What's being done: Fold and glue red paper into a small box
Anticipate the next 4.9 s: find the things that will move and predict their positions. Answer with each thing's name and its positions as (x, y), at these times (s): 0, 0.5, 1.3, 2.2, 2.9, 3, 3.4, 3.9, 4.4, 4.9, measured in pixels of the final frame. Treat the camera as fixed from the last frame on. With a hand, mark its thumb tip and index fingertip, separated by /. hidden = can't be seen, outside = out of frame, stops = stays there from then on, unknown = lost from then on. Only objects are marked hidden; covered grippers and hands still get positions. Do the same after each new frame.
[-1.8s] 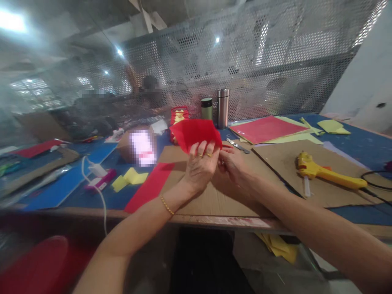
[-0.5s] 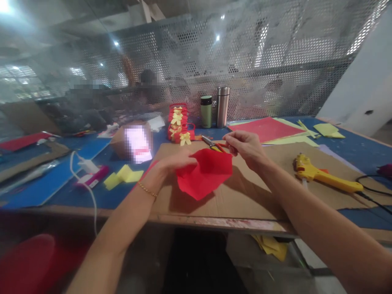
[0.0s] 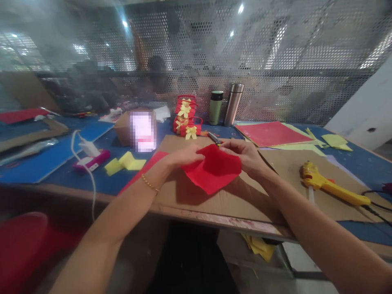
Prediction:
folded red paper box: (213, 169) (224, 190) (224, 186) (233, 181) (244, 231) (245, 228) (258, 231) (268, 239) (272, 250) (277, 249)
yellow hot glue gun: (326, 184) (326, 184) (326, 184) (320, 180) (324, 274) (328, 269) (361, 285) outside (361, 293) outside
left hand: (205, 160)/(206, 163) (210, 167)/(210, 167) (215, 171)/(208, 172) (209, 184)/(208, 187) (217, 200)/(212, 213) (219, 202)/(212, 213) (234, 204)/(223, 208) (247, 209)/(227, 207) (255, 217)/(233, 216) (258, 218)/(234, 216)
right hand: (217, 151)/(219, 154) (216, 162)/(217, 161) (224, 161)/(235, 167) (319, 186)/(322, 192) outside outside outside outside outside outside

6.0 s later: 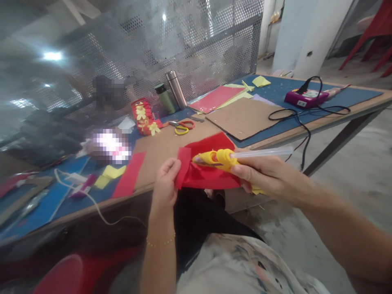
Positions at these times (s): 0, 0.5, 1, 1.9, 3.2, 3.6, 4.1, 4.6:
folded red paper box: (207, 167) (207, 166) (193, 166) (184, 151) (206, 204) (210, 201) (215, 215) (222, 216)
yellow hot glue gun: (218, 159) (278, 131) (255, 108) (252, 115) stops
left hand: (186, 160)/(181, 167) (188, 164)/(181, 170) (180, 164)/(170, 167) (170, 158)/(165, 164) (190, 187)/(190, 191) (185, 189)/(176, 198) (186, 192)/(185, 203) (188, 192)/(186, 202)
right hand: (226, 167)/(243, 187) (281, 142)/(277, 166) (258, 112)/(262, 120) (192, 178)/(194, 184) (203, 172)/(211, 176) (207, 170)/(214, 175) (206, 183)/(214, 184) (209, 188)/(216, 185)

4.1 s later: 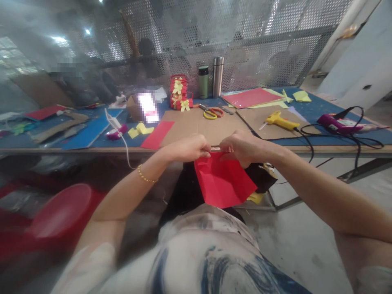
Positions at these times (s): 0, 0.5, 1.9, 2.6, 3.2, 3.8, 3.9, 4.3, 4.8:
folded red paper box: (222, 180) (227, 183) (234, 182) (229, 179) (224, 175) (224, 177) (221, 178) (226, 183) (222, 156)
left hand: (206, 157)/(203, 164) (207, 157)/(203, 163) (232, 164)/(226, 162) (227, 161)/(223, 154) (216, 157)/(215, 158) (215, 163)/(216, 161) (215, 163)/(216, 162) (226, 163)/(223, 167) (215, 153)/(212, 156)
right hand: (223, 157)/(228, 160) (223, 161)/(229, 161) (236, 163)/(241, 165) (233, 162)/(240, 166) (239, 160)/(236, 163) (241, 161)/(237, 164) (240, 161)/(237, 164) (234, 162)/(235, 164) (260, 146)/(243, 151)

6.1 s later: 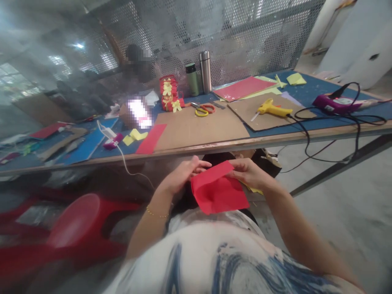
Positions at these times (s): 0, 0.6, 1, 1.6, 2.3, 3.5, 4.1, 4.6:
folded red paper box: (218, 189) (219, 187) (220, 186) (220, 191) (217, 193) (209, 193) (205, 196) (206, 197)
left hand: (200, 156)/(211, 166) (215, 164)/(207, 176) (215, 166)/(205, 178) (215, 168)/(215, 175) (212, 169)/(214, 174) (205, 170)/(206, 177) (202, 172)/(203, 181) (207, 171)/(201, 183)
right hand: (221, 173)/(220, 177) (220, 165)/(228, 176) (215, 168)/(225, 174) (215, 165)/(217, 167) (214, 167)/(214, 169) (210, 167)/(206, 171) (205, 172)/(207, 177) (207, 174)/(210, 179)

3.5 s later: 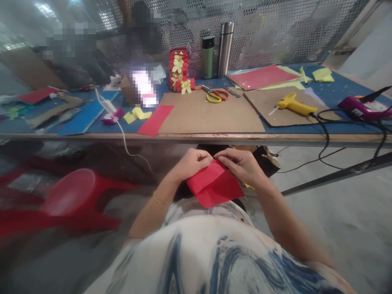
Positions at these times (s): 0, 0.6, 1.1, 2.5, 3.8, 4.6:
folded red paper box: (214, 184) (208, 186) (210, 187) (213, 181) (214, 173) (212, 180)
left hand: (213, 160)/(212, 167) (209, 162)/(208, 171) (215, 161)/(206, 172) (211, 160)/(208, 166) (204, 150)/(200, 154) (204, 165)/(198, 169)
right hand: (219, 158)/(213, 161) (212, 161)/(213, 168) (214, 164)/(215, 169) (214, 160)/(215, 166) (233, 154)/(226, 155) (216, 162)/(218, 168)

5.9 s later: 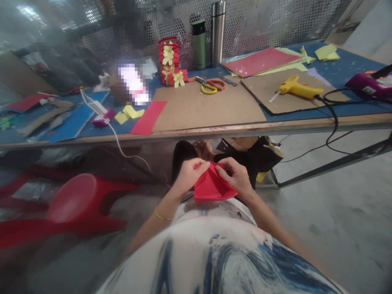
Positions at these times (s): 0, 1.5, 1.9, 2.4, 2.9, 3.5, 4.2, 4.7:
folded red paper box: (213, 184) (213, 189) (213, 190) (211, 191) stops
right hand: (215, 166)/(218, 169) (216, 169)/(216, 173) (217, 168)/(218, 171) (217, 169)/(214, 172) (217, 172)/(210, 173) (216, 169)/(218, 175) stops

